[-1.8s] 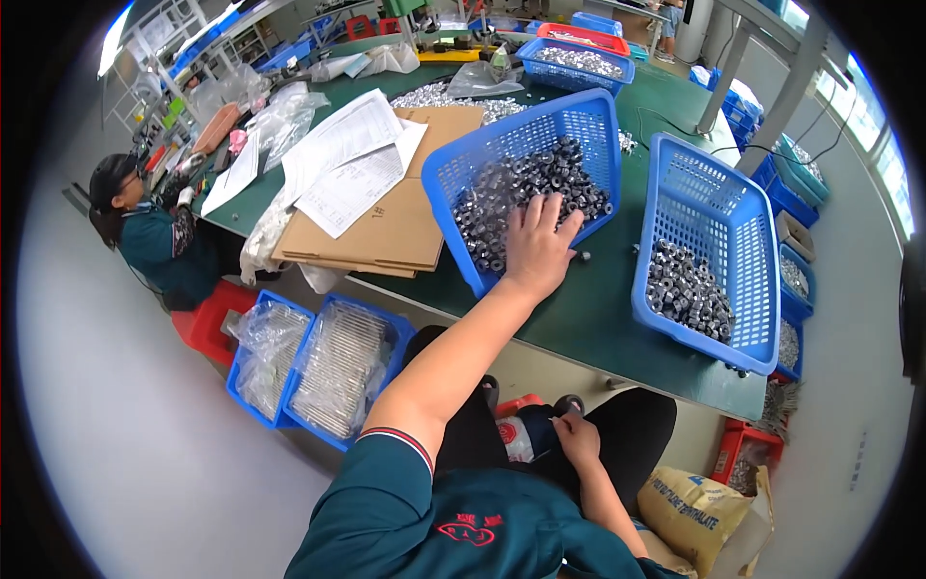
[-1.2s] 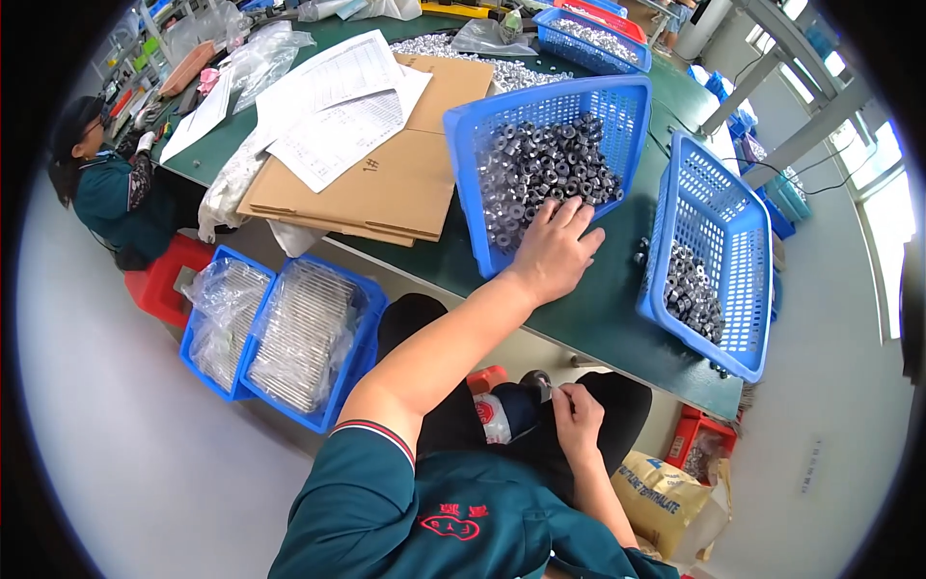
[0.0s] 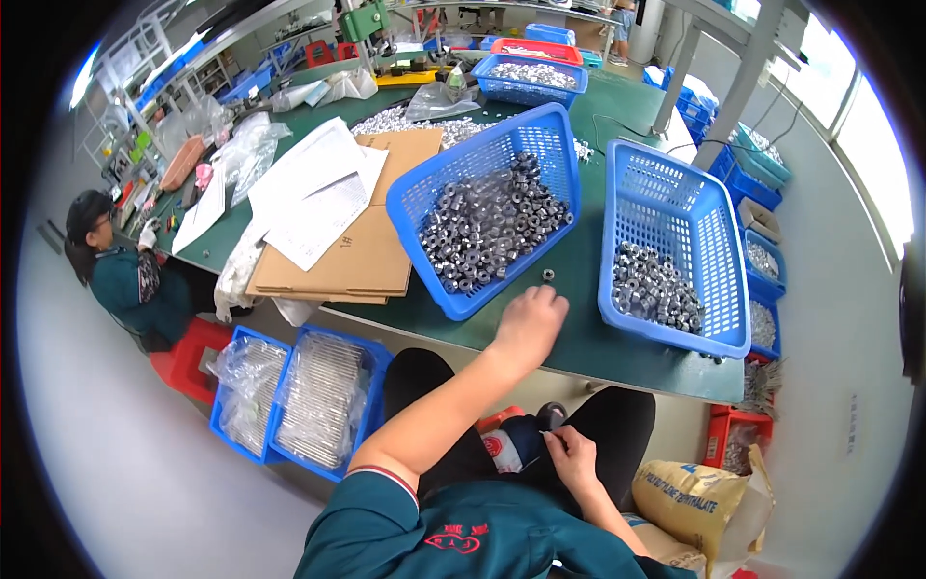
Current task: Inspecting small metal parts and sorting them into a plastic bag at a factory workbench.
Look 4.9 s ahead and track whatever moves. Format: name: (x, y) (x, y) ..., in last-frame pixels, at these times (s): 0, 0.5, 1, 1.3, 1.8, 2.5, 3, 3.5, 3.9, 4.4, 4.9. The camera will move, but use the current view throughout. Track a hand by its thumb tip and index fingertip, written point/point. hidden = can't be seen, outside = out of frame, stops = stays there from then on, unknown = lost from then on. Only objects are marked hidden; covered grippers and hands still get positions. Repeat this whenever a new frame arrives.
thin metal hand tool: (546, 434) (536, 433) (541, 428) (543, 430) (541, 433) (548, 432) (543, 432) (506, 432) (521, 438) (530, 442) (537, 444)
small shiny metal nut: hidden hidden (523, 307) (528, 304) (523, 301) (496, 314) (469, 395) (489, 426) (503, 438) (512, 441) (514, 438)
left hand: (552, 313)/(554, 309) (526, 317)/(522, 297) (528, 312)/(520, 297) (530, 312)/(525, 297) (528, 307)/(521, 291) (508, 318)/(502, 297) (473, 403)/(478, 380) (487, 434)/(491, 403) (506, 443)/(516, 408) (515, 447)/(527, 417) (513, 447)/(525, 413)
right hand: (545, 434)/(552, 435) (536, 433)/(542, 435) (542, 430)/(548, 431) (543, 431)/(550, 433) (541, 435)/(547, 438) (547, 434)/(555, 433) (544, 432)/(549, 434) (510, 437)/(517, 432) (529, 440)/(535, 440) (538, 444)/(544, 443) (539, 450)/(546, 447)

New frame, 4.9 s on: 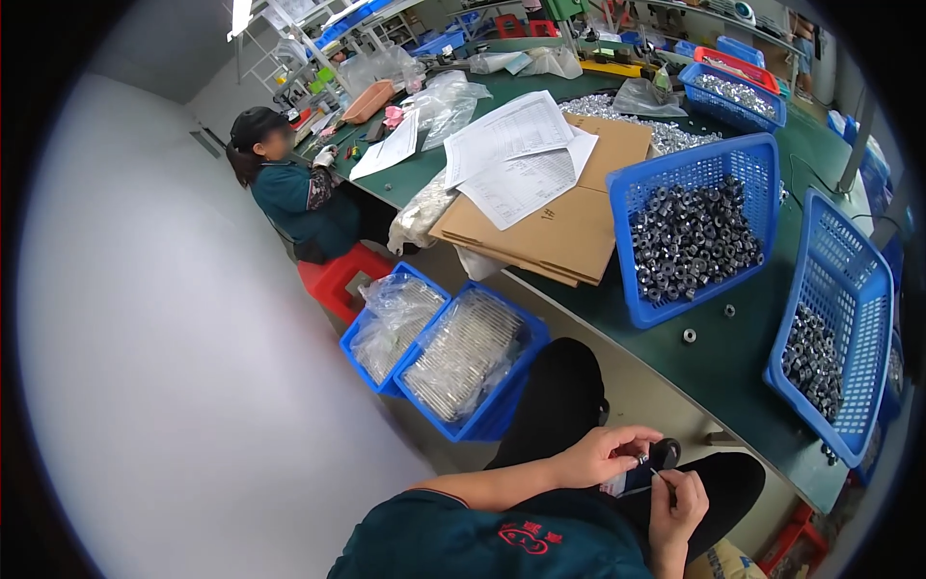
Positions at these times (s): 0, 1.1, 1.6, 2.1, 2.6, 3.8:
thin metal hand tool: (655, 473) (639, 471) (635, 481) (627, 474) (638, 465) (660, 464)
small shiny metal nut: (642, 459) (632, 465) (628, 476) (616, 472) (629, 455) hidden
left hand: (633, 467)/(660, 439) (624, 465)/(656, 441) (618, 477)/(655, 444) (608, 468)/(635, 448) (623, 453)/(638, 436) (800, 356)/(802, 360)
right hand: (654, 480)/(662, 480) (643, 474)/(644, 475) (641, 487)/(646, 489) (633, 480)/(638, 475) (639, 470)/(645, 473) (660, 465)/(662, 468)

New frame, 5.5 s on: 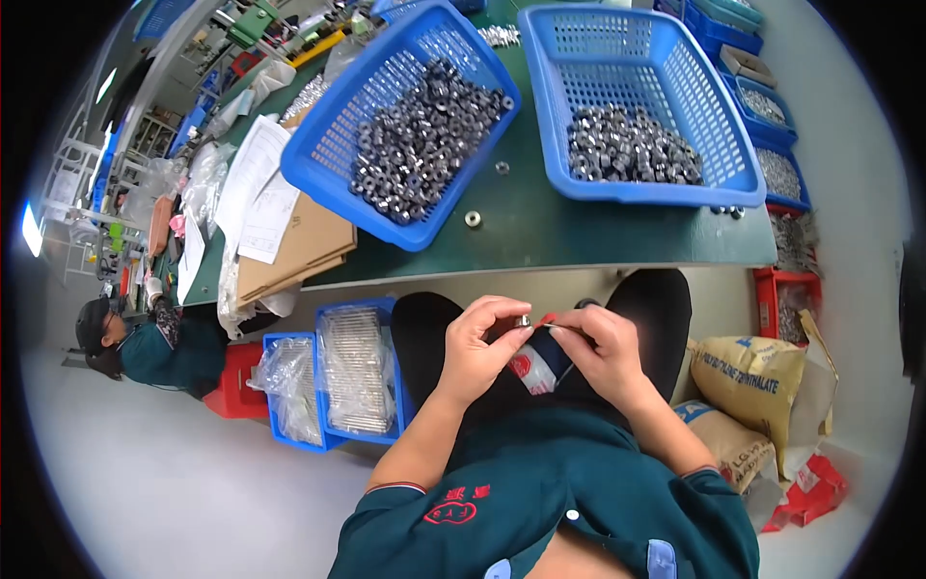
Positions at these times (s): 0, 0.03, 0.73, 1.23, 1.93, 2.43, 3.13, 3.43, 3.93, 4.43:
thin metal hand tool: (547, 327) (543, 329) (539, 358) (537, 351) (533, 354) (569, 338) (563, 345) (560, 346) (557, 341) (538, 353)
small shiny metal nut: (472, 219) (472, 219) (472, 219) (472, 219) (472, 219) (475, 220) (479, 221) (480, 222) (513, 327) (530, 343)
small shiny metal nut: (522, 320) (524, 323) (529, 355) (513, 346) (522, 348) (601, 183) hidden hidden hidden hidden
left hand: (525, 332)/(525, 309) (527, 335)/(527, 310) (525, 361)/(541, 335) (506, 352)/(511, 334) (521, 355)/(519, 335) (591, 191)/(598, 174) (476, 231)/(474, 211) (485, 232)/(481, 211) (504, 330)/(509, 308) (525, 350)/(530, 327)
right hand: (557, 332)/(562, 327) (555, 335)/(560, 329) (546, 359)/(551, 359) (545, 355)/(548, 354) (536, 360)/(544, 358) (570, 339)/(571, 343) (563, 346)/(568, 343) (561, 348)/(567, 347) (562, 343)/(563, 340) (545, 358)/(553, 357)

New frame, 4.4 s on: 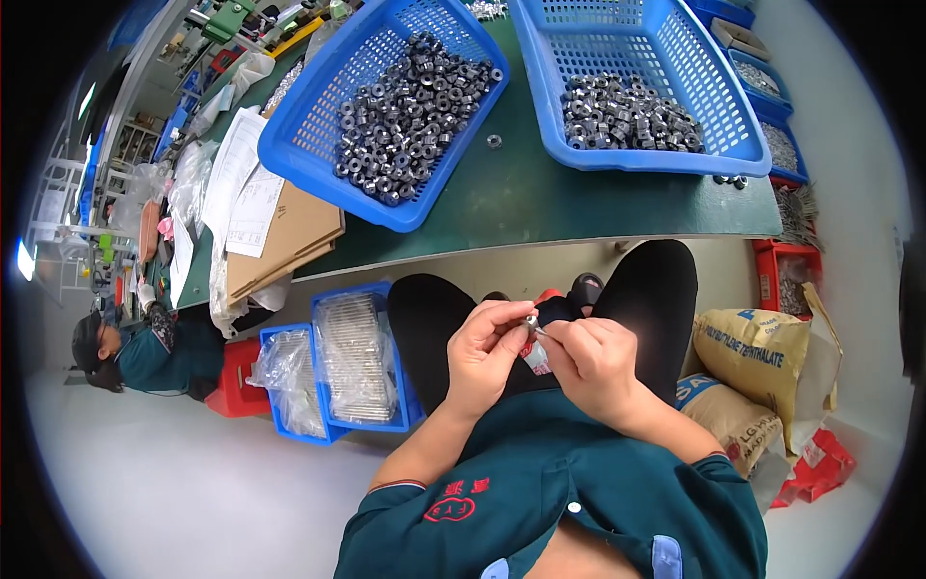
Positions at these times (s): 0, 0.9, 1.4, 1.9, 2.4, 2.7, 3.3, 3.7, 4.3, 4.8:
thin metal hand tool: (540, 331) (550, 336) (549, 337) (625, 286) (595, 308) (595, 304) (594, 319) (555, 309) (552, 329) (554, 329)
small shiny metal nut: (493, 142) (493, 142) (493, 142) (493, 142) (493, 142) (493, 142) (503, 175) (529, 301) (540, 329) (542, 329)
small shiny metal nut: (531, 321) (534, 331) (542, 332) (599, 213) hidden hidden hidden hidden hidden hidden
left hand: (526, 329)/(530, 304) (529, 339)/(527, 295) (530, 337)/(551, 301) (581, 213)/(607, 196) (585, 96)/(600, 94) (470, 126)/(472, 115) (506, 189)/(496, 169) (534, 318)/(519, 290) (536, 335)/(537, 319) (531, 336)/(543, 296)
right hand: (547, 336)/(556, 335) (554, 340)/(553, 338) (556, 338)/(561, 338) (623, 290)/(620, 293) (597, 309)/(603, 310) (598, 303)/(603, 304) (598, 307)/(604, 309) (560, 316)/(568, 308) (560, 326)/(556, 336) (560, 335)/(561, 328)

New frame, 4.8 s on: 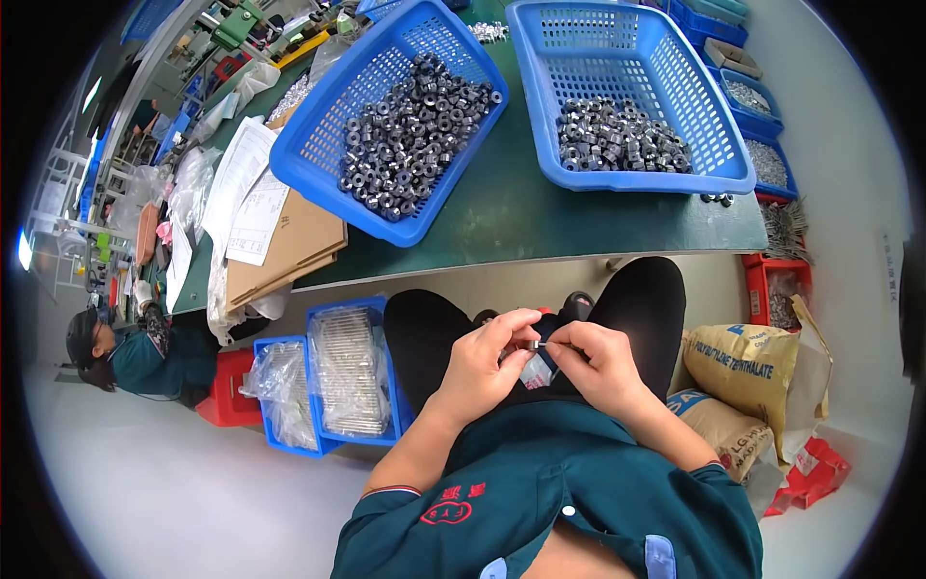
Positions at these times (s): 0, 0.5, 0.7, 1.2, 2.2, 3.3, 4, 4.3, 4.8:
thin metal hand tool: (547, 345) (550, 339) (580, 308) (580, 315) (581, 317) (581, 323) (537, 322) (534, 341) (532, 357)
small shiny metal nut: hidden hidden hidden hidden hidden (497, 209) (494, 313) (509, 344) (516, 357)
left hand: (525, 351)/(536, 313) (528, 346)/(559, 312) (542, 275)/(568, 252) (599, 131)/(605, 131) (435, 176)/(444, 169) (497, 222)/(488, 209) (488, 318)/(495, 306) (514, 345)/(507, 330) (524, 363)/(515, 353)
right hand: (552, 350)/(553, 344) (555, 338)/(554, 342) (581, 311)/(575, 318) (582, 325)/(590, 326) (582, 321)/(588, 321) (582, 324)/(588, 325) (544, 330)/(550, 324) (541, 345)/(544, 340) (538, 363)/(542, 356)

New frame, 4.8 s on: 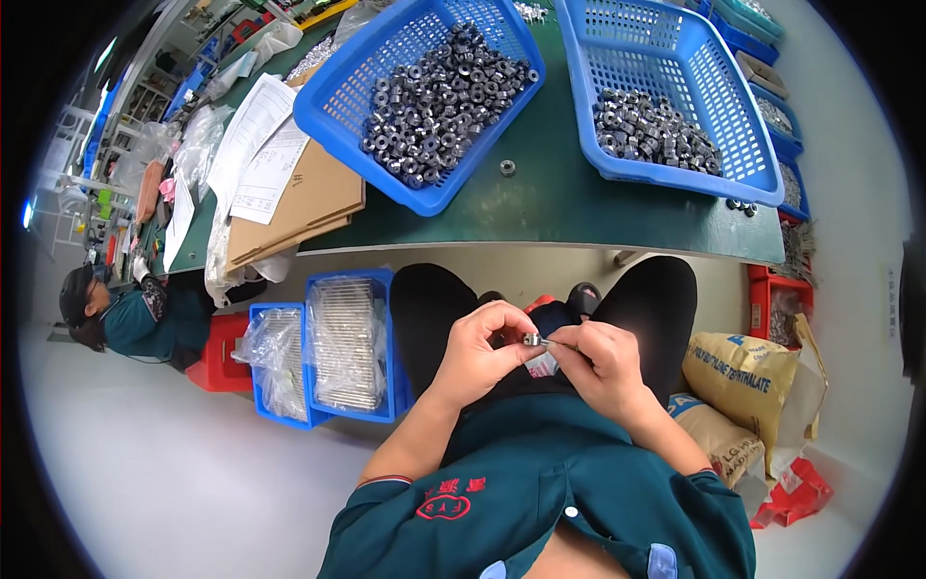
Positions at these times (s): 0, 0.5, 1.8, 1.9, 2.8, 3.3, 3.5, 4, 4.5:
thin metal hand tool: (548, 342) (549, 342) (564, 329) (593, 307) (567, 315) (575, 325) (576, 309) (544, 333) (560, 330)
small shiny metal nut: (531, 340) (536, 343) (561, 331) hidden hidden hidden hidden hidden hidden
small shiny metal nut: (506, 168) (506, 168) (506, 168) (506, 168) (500, 167) (523, 205) (528, 275) (534, 327) (537, 330)
left hand: (539, 347)/(530, 336) (531, 345)/(532, 335) (546, 328)/(556, 319) (558, 290)/(568, 283) (500, 170)/(491, 169) (519, 216)/(516, 199) (520, 280)/(520, 258) (526, 332)/(530, 311) (529, 336)/(542, 302)
right hand: (554, 348)/(559, 342) (551, 346)/(556, 347) (572, 325)/(568, 336) (594, 308)/(584, 322) (569, 317)/(572, 317) (576, 324)/(579, 322) (580, 314)/(579, 313) (553, 336)/(559, 333) (567, 326)/(561, 341)

